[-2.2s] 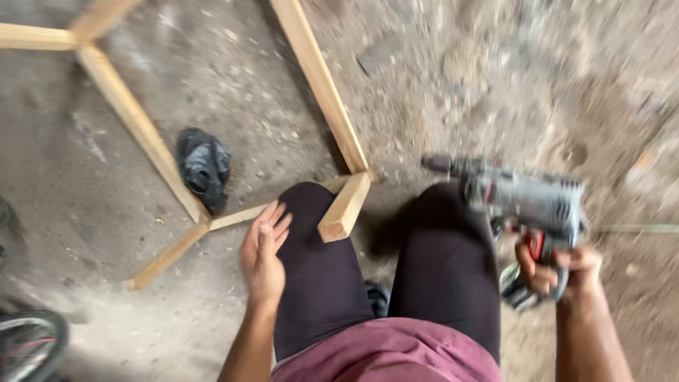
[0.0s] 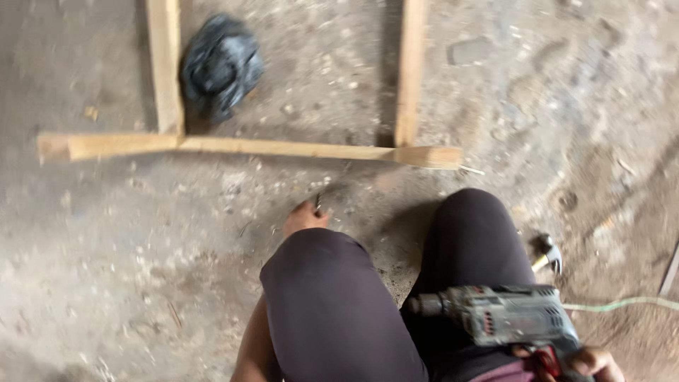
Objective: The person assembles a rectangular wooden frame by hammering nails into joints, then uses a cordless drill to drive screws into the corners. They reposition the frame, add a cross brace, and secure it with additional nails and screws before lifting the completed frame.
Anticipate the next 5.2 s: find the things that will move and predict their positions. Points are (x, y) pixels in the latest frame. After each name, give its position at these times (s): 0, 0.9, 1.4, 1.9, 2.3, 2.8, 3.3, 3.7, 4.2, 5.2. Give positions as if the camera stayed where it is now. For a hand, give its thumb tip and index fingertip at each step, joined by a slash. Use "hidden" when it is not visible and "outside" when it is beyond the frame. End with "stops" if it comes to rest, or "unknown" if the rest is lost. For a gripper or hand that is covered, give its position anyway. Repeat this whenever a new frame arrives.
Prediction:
grey corded drill: hidden (557, 334) outside outside outside outside outside outside outside outside
silver drill bit: (317, 204) (438, 248) outside (438, 312) (350, 342) (359, 360) (387, 349) (408, 357) outside outside
left hand: (325, 210)/(315, 209) (445, 257)/(438, 245) outside outside outside outside outside outside outside outside

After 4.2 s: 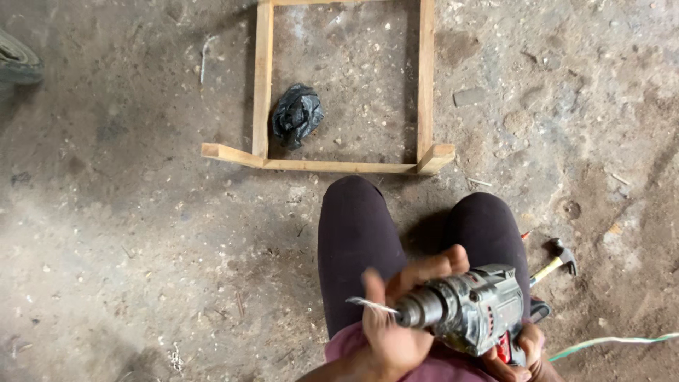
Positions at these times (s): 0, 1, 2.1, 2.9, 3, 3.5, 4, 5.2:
grey corded drill: (482, 309) (454, 299) (436, 288) (453, 314) (456, 317) (455, 312) (469, 319) (453, 317)
silver drill bit: (371, 305) (346, 305) hidden (330, 276) (320, 285) (313, 296) (340, 317) (320, 338)
left hand: (368, 270)/(435, 249) (348, 310)/(384, 269) (273, 270)/(320, 249) (301, 289)/(351, 266) (301, 309)/(352, 279) (314, 321)/(355, 285) (312, 351)/(354, 320) (303, 348)/(344, 312)
right hand: (533, 340)/(497, 342) (510, 344)/(475, 352) (461, 323)/(452, 303) (495, 360)/(465, 352) (495, 365)/(469, 357) (512, 361)/(463, 353) (508, 366)/(473, 360) (493, 345)/(466, 359)

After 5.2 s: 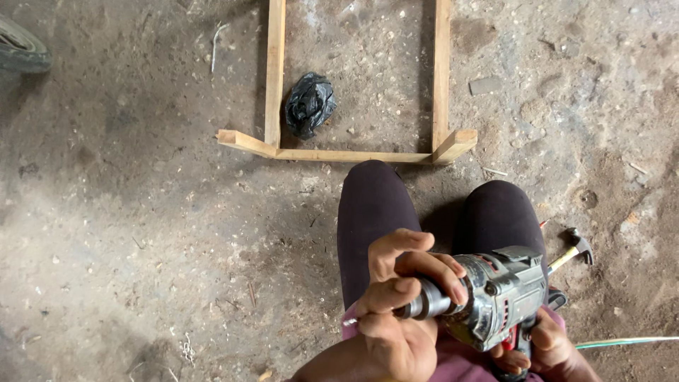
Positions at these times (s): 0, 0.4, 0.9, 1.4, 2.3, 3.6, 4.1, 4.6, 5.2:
grey corded drill: (501, 296) (490, 287) (490, 295) (486, 300) (519, 278) (521, 197) (518, 189) (513, 183) (512, 162)
silver drill bit: (359, 319) (374, 317) (352, 314) (343, 330) (368, 236) (474, 147) (468, 146) hidden hidden
left hand: (362, 321)/(411, 281) (364, 321)/(410, 275) (360, 331)/(406, 293) (355, 345)/(415, 305) (461, 271)/(395, 201) (490, 168)/(501, 179) (481, 162)/(494, 173) (503, 153)/(491, 103) (462, 149)/(470, 136)
right hand: (532, 328)/(499, 344) (526, 302)/(501, 334) (514, 317)/(498, 343) (523, 333)/(496, 345) (553, 338)/(504, 309) (526, 220)/(522, 226) (525, 211)/(520, 216) (521, 203)/(525, 213) (526, 182)/(533, 192)

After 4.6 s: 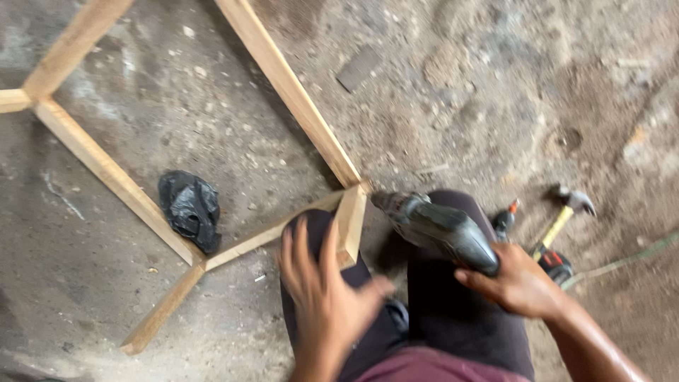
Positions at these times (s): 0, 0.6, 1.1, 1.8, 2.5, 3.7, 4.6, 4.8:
grey corded drill: (443, 228) (426, 212) (425, 217) (421, 216) (420, 215) (486, 190) (507, 167) (518, 169)
silver drill bit: hidden hidden hidden hidden hidden (468, 104) (500, 73) (511, 69)
left hand: (391, 280)/(332, 238) (351, 246)/(350, 228) (351, 247)/(351, 233) (354, 247)/(350, 238) (355, 246)/(350, 240) (367, 256)/(358, 238) (369, 273)/(343, 244) (335, 330)/(296, 308)
right hand: (458, 274)/(471, 270) (452, 251)/(468, 251) (459, 253)/(471, 249) (458, 256)/(474, 253) (454, 256)/(465, 253) (516, 233)/(526, 206) (527, 208)/(547, 174) (527, 223)/(568, 182)

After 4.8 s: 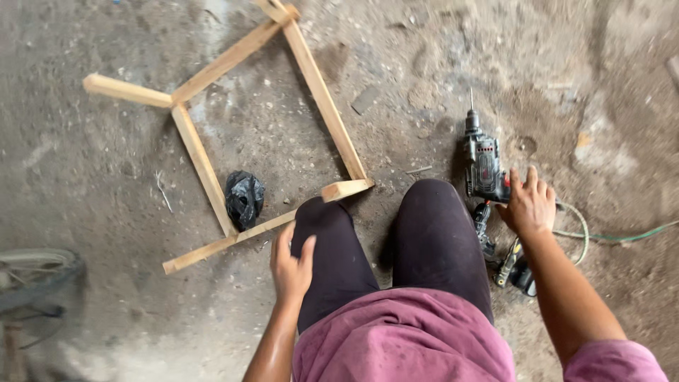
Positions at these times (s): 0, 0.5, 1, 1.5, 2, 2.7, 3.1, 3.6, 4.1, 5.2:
grey corded drill: (484, 166) (447, 163) stops
silver drill bit: (471, 98) (436, 107) stops
small dark screw: hidden hidden hidden hidden (255, 238) (247, 254) (250, 247) hidden hidden hidden
left hand: (317, 241)/(293, 222) (258, 320)/(260, 307) (181, 261)/(146, 263) (268, 259)/(256, 256) (271, 266)/(265, 259) (249, 250)/(245, 248) (244, 238)/(241, 239) (245, 196)/(226, 189) (246, 225)/(235, 222) (246, 255)/(250, 245)
right hand: (492, 205)/(516, 166) (355, 211)/(350, 169) (338, 185)/(329, 170) (324, 190)/(323, 157) (388, 196)/(404, 173) (374, 209)/(389, 172) (379, 207)/(395, 179) (316, 225)/(321, 214) (238, 182)/(234, 176) (411, 179)/(413, 178)

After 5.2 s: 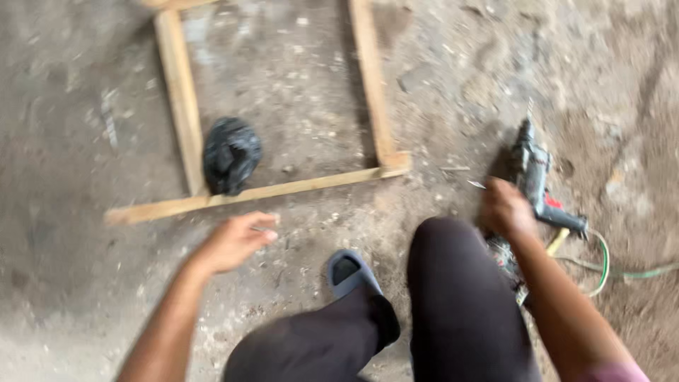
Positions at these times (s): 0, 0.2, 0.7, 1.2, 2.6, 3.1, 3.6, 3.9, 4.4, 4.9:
yellow-handled claw hammer: (556, 242) (556, 242) (556, 242) (556, 242) (556, 242) (563, 263) (541, 253) (451, 183) (433, 197) (439, 189)
small metal nail: (477, 185) (453, 183) (398, 181) (388, 179) (398, 183) stops
left hand: (275, 238)/(276, 225) (271, 216)/(267, 196) (339, 149)/(340, 146) (389, 169)/(387, 169) (384, 202)/(375, 175) (385, 190)/(378, 174) (386, 183)/(384, 170) stops
right hand: (487, 187)/(487, 187) (453, 188)/(454, 183) (406, 184)/(405, 184) (393, 183)/(391, 180) (514, 312)/(539, 304) (529, 269)/(539, 274) (514, 303)/(518, 298) (422, 228)/(423, 234) (422, 218)/(426, 229) (422, 219)/(421, 228)

